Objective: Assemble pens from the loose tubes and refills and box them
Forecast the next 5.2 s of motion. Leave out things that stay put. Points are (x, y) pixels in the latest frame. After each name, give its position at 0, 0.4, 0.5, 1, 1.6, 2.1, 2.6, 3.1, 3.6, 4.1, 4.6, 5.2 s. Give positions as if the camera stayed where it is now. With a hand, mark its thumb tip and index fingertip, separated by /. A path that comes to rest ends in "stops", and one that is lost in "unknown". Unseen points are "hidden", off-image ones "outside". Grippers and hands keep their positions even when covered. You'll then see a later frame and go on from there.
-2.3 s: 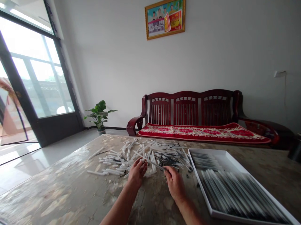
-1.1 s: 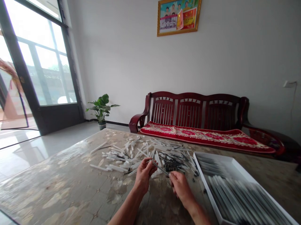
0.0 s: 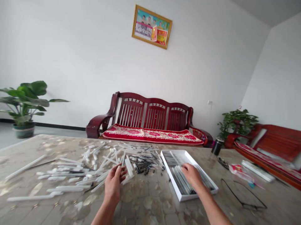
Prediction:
translucent pen tube: hidden hidden hidden hidden (131, 177) (124, 175) (120, 170) (119, 168) (121, 167) (124, 168) (129, 170) (130, 170)
left hand: (122, 165)/(121, 164) (118, 167)/(119, 165) (114, 167)/(117, 165) (121, 172)/(124, 171) (129, 171)/(130, 178) (127, 167)/(127, 170) (123, 167)/(122, 167) (121, 167)/(121, 168) (126, 164)/(124, 167) (128, 164)/(127, 167) (133, 166)/(131, 169) (135, 168)/(132, 169)
right hand: (182, 168)/(181, 172) (194, 177)/(194, 182) (191, 175)/(191, 180) (137, 172)/(136, 172) (134, 173)/(135, 174) (152, 169)/(152, 168) (152, 167)/(151, 168) (148, 170)/(146, 172) (149, 169)/(146, 171) (146, 174)/(144, 173) (144, 171)/(142, 171) (141, 171)/(141, 171)

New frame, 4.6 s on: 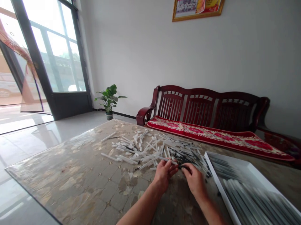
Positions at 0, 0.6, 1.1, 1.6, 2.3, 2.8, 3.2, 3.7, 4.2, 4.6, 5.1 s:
translucent pen tube: (167, 161) (168, 161) (168, 161) (169, 162) (171, 163) (171, 162) (172, 162) (172, 162) (173, 162) (181, 162) (181, 164)
left hand: (172, 159)/(169, 160) (173, 161)/(171, 161) (174, 161)/(172, 162) (176, 162)/(173, 163) (177, 162)/(174, 163) (177, 163)/(174, 164) (178, 164)/(175, 164) (178, 164)/(175, 164) (179, 165)/(176, 165) (163, 162)/(164, 159) (153, 163)/(159, 165)
right hand: (182, 167)/(181, 166) (180, 166)/(180, 166) (180, 166)/(179, 166) (182, 163)/(179, 169) (182, 163)/(179, 171) (180, 164)/(179, 171) (180, 163)/(177, 172) (181, 163)/(179, 173) (180, 165)/(175, 172) (185, 165)/(182, 166) (186, 166)/(185, 164)

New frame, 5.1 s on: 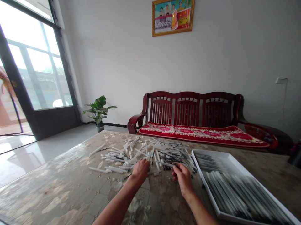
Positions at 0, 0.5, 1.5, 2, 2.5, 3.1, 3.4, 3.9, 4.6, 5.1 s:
translucent pen tube: (169, 165) (169, 165) (162, 163) (162, 164) (162, 167) (168, 158) (190, 159) hidden hidden hidden
left hand: (143, 169)/(150, 169) (146, 165)/(150, 165) (151, 160)/(148, 159) (154, 158)/(151, 158) (154, 159)/(152, 158) (159, 160)/(157, 158) (158, 161)/(157, 158) (148, 156)/(150, 157) (158, 170)/(160, 172) (140, 160)/(140, 156)
right hand: (173, 166)/(173, 164) (174, 165)/(174, 164) (172, 166)/(173, 166) (169, 168)/(168, 167) (168, 170)/(170, 178) (170, 165)/(172, 170) (196, 169)/(199, 175) (251, 198)/(251, 206) (184, 172)/(180, 166) (161, 156)/(161, 150)

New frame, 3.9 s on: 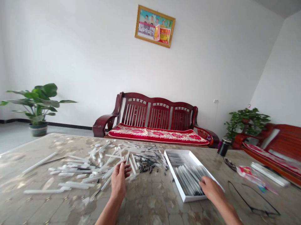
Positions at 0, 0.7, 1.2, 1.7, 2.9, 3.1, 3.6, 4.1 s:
pile of loose translucent pen tubes: (91, 167) (91, 167) (91, 167) (94, 172) (108, 170) (114, 168) (110, 168) (114, 168)
left hand: (125, 162)/(126, 162) (133, 174)/(136, 177) (114, 168)/(114, 163) (82, 173)/(73, 171) (92, 162)/(93, 161) (100, 162)/(101, 159) (107, 142)/(105, 139) (117, 150)/(120, 146)
right hand: (201, 181)/(202, 186) (158, 172)/(155, 167) (136, 160)/(136, 154) (128, 169)/(128, 164) (126, 172)/(126, 169) (126, 171)/(125, 168) unknown

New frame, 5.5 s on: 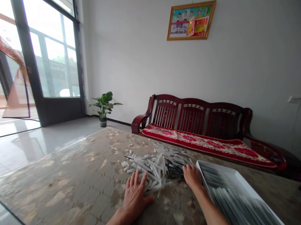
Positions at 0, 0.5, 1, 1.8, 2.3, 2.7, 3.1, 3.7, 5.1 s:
pile of loose translucent pen tubes: (147, 171) (149, 166) (148, 166) (149, 165) (147, 163) stops
translucent pen tube: hidden hidden hidden (170, 192) (168, 183) (164, 184) (157, 176) (156, 174) (164, 178)
thin pen refill: hidden hidden hidden hidden hidden hidden (189, 178) (191, 178) (172, 181)
left hand: (150, 199)/(145, 173) (172, 199)/(166, 173) (163, 184)/(165, 165) (164, 182)/(164, 184) (163, 179)/(165, 179) (165, 174)/(165, 178) (158, 167)/(156, 169) (155, 167)/(152, 168) (164, 171)/(162, 174)
right hand: (185, 167)/(185, 165) (182, 183)/(176, 174) (188, 188)/(184, 187) (178, 199)/(175, 199) (178, 189)/(174, 185) (172, 185)/(169, 184) (190, 178)/(188, 179) (194, 180)/(194, 180) (171, 181)/(174, 186)

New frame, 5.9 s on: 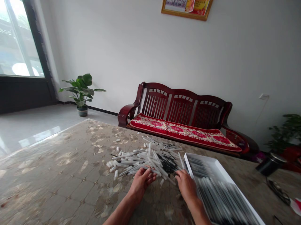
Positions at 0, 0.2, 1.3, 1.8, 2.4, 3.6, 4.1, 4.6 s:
small black pen tip: hidden (175, 174) (162, 175) (162, 176) (162, 176) hidden hidden hidden
right hand: (178, 176)/(175, 176) (175, 175)/(173, 176) (161, 174)/(162, 174) (163, 176)/(162, 176) (162, 175)/(161, 174) (162, 176)/(161, 183) stops

